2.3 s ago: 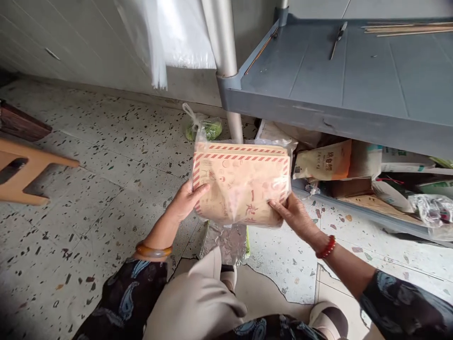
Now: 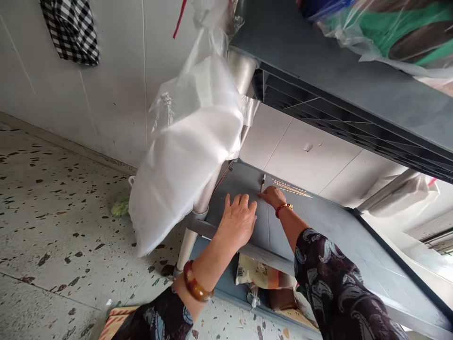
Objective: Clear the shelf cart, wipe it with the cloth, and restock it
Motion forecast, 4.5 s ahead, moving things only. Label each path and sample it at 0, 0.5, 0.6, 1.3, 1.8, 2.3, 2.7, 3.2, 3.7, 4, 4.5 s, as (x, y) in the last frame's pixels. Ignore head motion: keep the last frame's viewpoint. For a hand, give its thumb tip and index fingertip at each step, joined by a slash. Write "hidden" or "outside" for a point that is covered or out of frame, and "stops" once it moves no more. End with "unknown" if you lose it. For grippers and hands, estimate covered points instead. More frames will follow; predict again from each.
black and clear pen: (263, 178) (263, 178) (263, 178) (263, 178) (263, 178) (263, 178) (263, 178) (263, 178) (255, 184) (251, 184) (305, 256)
thin wooden skewer: (261, 188) (286, 183) (291, 188) (285, 189) stops
left hand: (252, 215)/(254, 206) (253, 214)/(255, 203) (253, 214)/(256, 203) (253, 215)/(255, 204) (253, 215)/(254, 204) (253, 215)/(254, 204) (254, 216)/(255, 205) (254, 216)/(253, 207) (255, 216)/(254, 207) (254, 215)/(253, 207) (260, 209)/(255, 199)
right hand: (260, 194)/(263, 197) (299, 199)/(297, 201) (300, 198)/(298, 199) (281, 204)/(280, 208) (282, 203)/(279, 205) (280, 203)/(278, 204) (280, 216)/(280, 221) (260, 186)/(261, 180) (266, 188)/(268, 192) (259, 191)/(259, 191) (309, 264)/(302, 261)

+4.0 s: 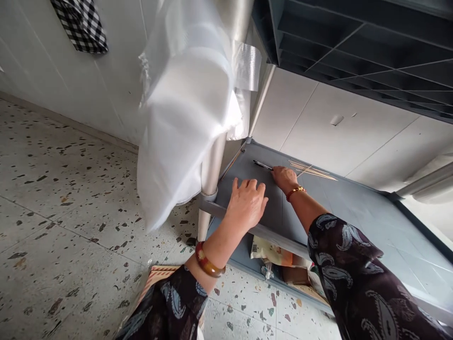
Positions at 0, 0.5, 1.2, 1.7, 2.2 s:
black and clear pen: (265, 166) (355, 255) outside (367, 328) (287, 335)
left hand: (265, 198)/(264, 189) (272, 192)/(267, 182) (338, 289)/(355, 279) (296, 283)/(297, 271) (271, 309)/(263, 301)
right hand: (272, 173)/(273, 173) (326, 252)/(318, 248) outside/(384, 325) (360, 316)/(343, 310) (286, 333)/(278, 295)

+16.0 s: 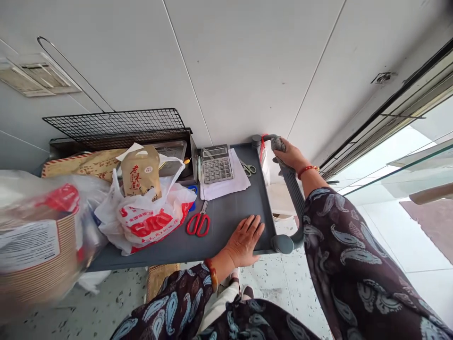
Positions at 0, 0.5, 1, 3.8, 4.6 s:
dark grey cloth: hidden hidden (243, 214) hidden (152, 273)
left hand: (258, 260)/(264, 227) (260, 261)/(265, 228) (249, 270)/(243, 246) (229, 243)/(234, 220) outside

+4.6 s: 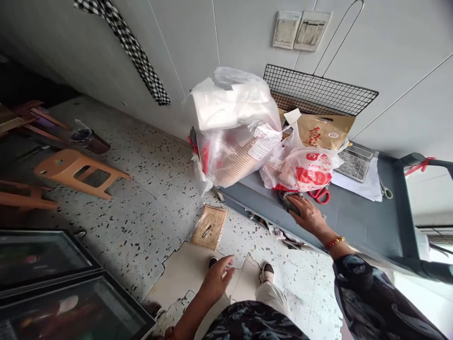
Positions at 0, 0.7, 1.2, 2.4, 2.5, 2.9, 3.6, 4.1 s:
dark grey cloth: (289, 201) (248, 231) (306, 224) (300, 208) (306, 210) (301, 199) (275, 204) (295, 195)
left hand: (234, 268)/(236, 257) (206, 240)/(208, 238) (243, 200)/(244, 196) (245, 195)/(244, 191) (245, 195)/(244, 191) (246, 196)/(245, 191) (245, 197)/(246, 195) (245, 200)/(246, 197)
right hand: (290, 209)/(287, 197) (250, 232)/(249, 224) (308, 221)/(311, 218) (299, 206)/(301, 200) (306, 207)/(309, 201) (302, 199)/(303, 192) (278, 199)/(274, 193) (266, 181)/(270, 170)

